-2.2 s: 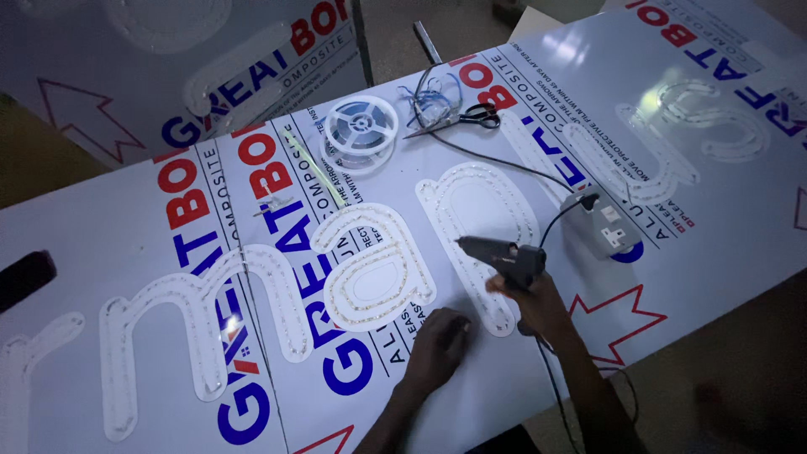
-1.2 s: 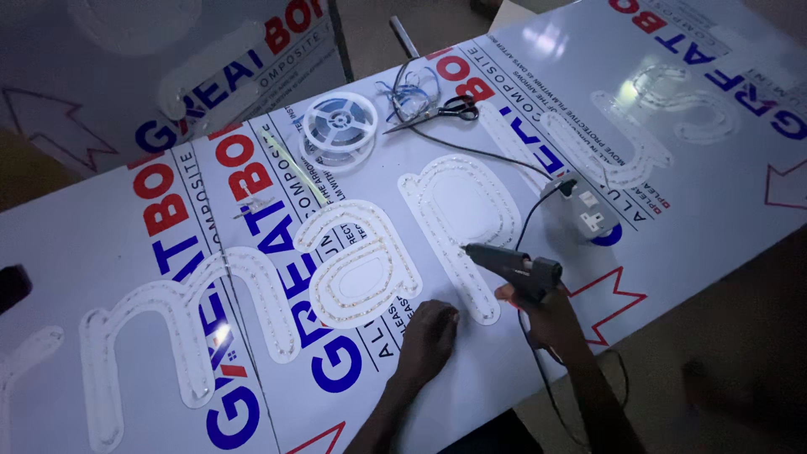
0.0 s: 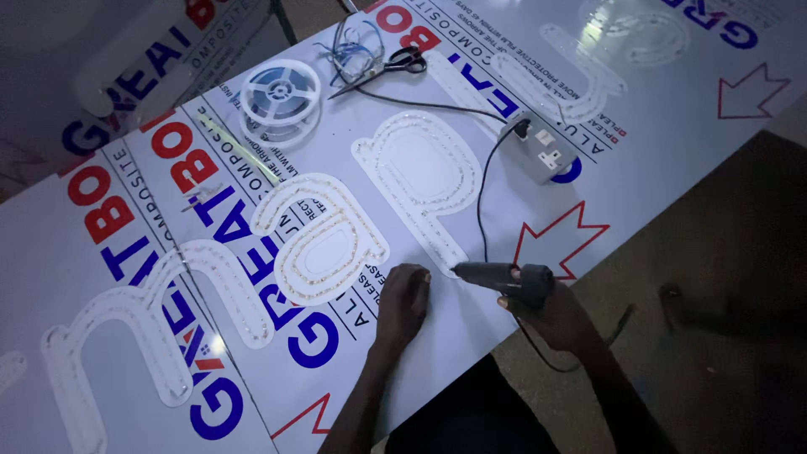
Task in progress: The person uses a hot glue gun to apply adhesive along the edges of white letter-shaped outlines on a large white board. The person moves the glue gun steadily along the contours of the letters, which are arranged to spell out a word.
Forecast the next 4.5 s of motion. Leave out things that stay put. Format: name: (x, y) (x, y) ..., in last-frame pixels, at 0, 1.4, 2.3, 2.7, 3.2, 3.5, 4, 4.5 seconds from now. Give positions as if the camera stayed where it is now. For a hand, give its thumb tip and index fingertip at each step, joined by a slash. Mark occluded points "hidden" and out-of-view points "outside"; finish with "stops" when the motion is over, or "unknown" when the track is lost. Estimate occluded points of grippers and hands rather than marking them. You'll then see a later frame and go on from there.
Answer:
black hot glue gun: (511, 280) (514, 275) (462, 242) (417, 258) (419, 262) (422, 261) (437, 241) (431, 245)
left hand: (428, 275)/(428, 276) (426, 276)/(425, 277) (257, 318)/(260, 312) (228, 342)/(231, 339) (235, 336)/(236, 334) stops
right hand: (510, 307)/(515, 281) (507, 299)/(516, 283) (425, 254)/(430, 260) (412, 283)/(421, 278) (416, 286)/(423, 273) (417, 284)/(425, 275) (425, 272)/(432, 266) (425, 266)/(434, 266)

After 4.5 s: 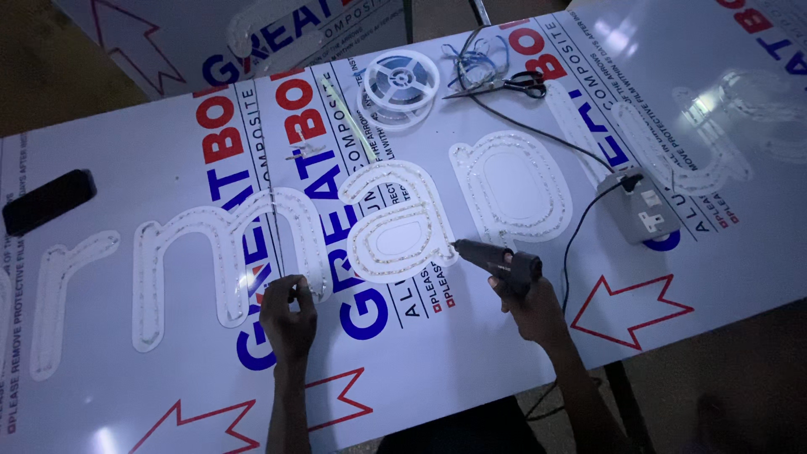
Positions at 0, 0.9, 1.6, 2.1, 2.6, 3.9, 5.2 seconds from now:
black hot glue gun: (503, 264) (471, 271) (457, 272) (440, 276) (417, 259) (418, 272) (410, 268)
right hand: (492, 281)/(498, 285) (465, 298)/(471, 288) (451, 294)/(465, 293) (450, 316)/(444, 301) (407, 280)/(420, 266) (411, 296)/(424, 289) (405, 287)/(417, 272)

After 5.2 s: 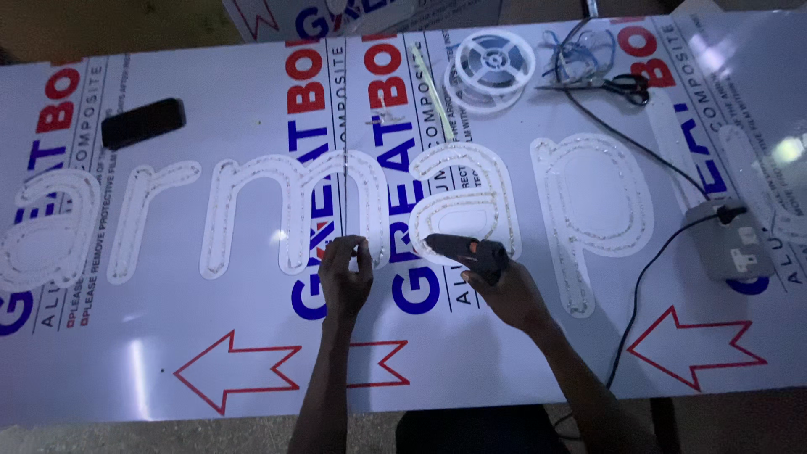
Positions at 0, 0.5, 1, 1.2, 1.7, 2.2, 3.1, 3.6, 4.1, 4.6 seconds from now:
black hot glue gun: (472, 253) (497, 222) (525, 185) (534, 185) (499, 202) (470, 199) (460, 207) (493, 201) (487, 210) (474, 210)
long translucent glue stick: (431, 91) (431, 91) (426, 90) (436, 92) (406, 206) (421, 280) (467, 344) (593, 245) (640, 198) (616, 184)
left hand: (363, 242)/(367, 241) (375, 228)/(375, 221) (444, 115)/(422, 96) (441, 122)/(435, 125) (474, 190)/(468, 190) (467, 227)/(469, 227) (467, 264)/(477, 253) (413, 226)/(415, 223) (336, 216)/(336, 215) (331, 215)/(333, 213)
right hand: (464, 272)/(476, 260) (485, 260)/(488, 243) (521, 217)/(532, 177) (525, 209)/(528, 180) (493, 229)/(505, 194) (468, 238)/(479, 197) (465, 248)/(470, 203) (487, 220)/(485, 209) (482, 235)/(490, 235) (471, 232)/(483, 227)

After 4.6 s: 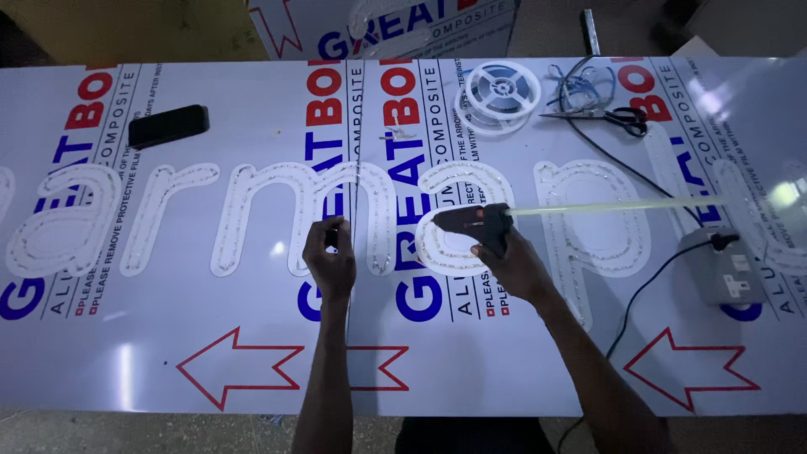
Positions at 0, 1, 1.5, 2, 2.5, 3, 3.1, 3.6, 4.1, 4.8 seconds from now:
black hot glue gun: (478, 224) (471, 225) (485, 247) (481, 245) (497, 215) (476, 225) (472, 224) (471, 237) (432, 236) (429, 242)
long translucent glue stick: (613, 206) (605, 213) (611, 229) (589, 249) (653, 208) (612, 217) (605, 215) (623, 210) (554, 226) (551, 237)
left hand: (342, 222)/(344, 220) (353, 224)/(354, 222) (496, 239)/(512, 224) (484, 240)/(502, 230) (417, 219)/(421, 209) (335, 212)/(335, 209) (328, 211)/(327, 208) (216, 228)/(222, 223) (243, 227)/(247, 227) (257, 222)/(264, 221)
right hand: (474, 245)/(486, 242) (462, 248)/(480, 254) (467, 264)/(480, 247) (458, 260)/(472, 239) (491, 244)/(499, 239) (470, 246)/(484, 245) (466, 245)/(480, 245) (468, 260)/(465, 253) (427, 256)/(439, 259) (423, 257)/(434, 257)

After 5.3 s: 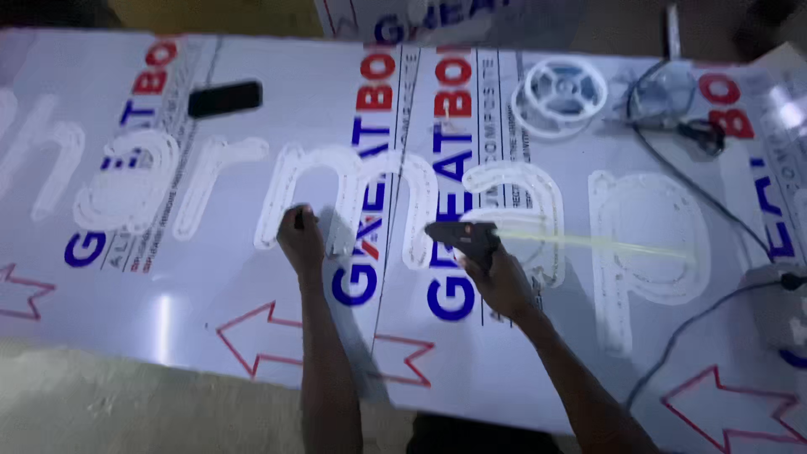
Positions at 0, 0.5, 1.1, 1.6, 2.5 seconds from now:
black hot glue gun: (468, 240) (461, 230) (451, 244) (439, 232) (443, 203)
long translucent glue stick: (595, 245) (589, 233) (565, 294) (543, 283) (546, 245)
left hand: (304, 213)/(308, 212) (310, 211)/(314, 211) (331, 198)/(334, 201) (333, 196)/(338, 198) (336, 197)/(341, 198)
right hand: (461, 259)/(475, 257) (452, 252)/(466, 251) (438, 255)/(453, 256) (419, 247)/(441, 252) (427, 213)/(431, 222)

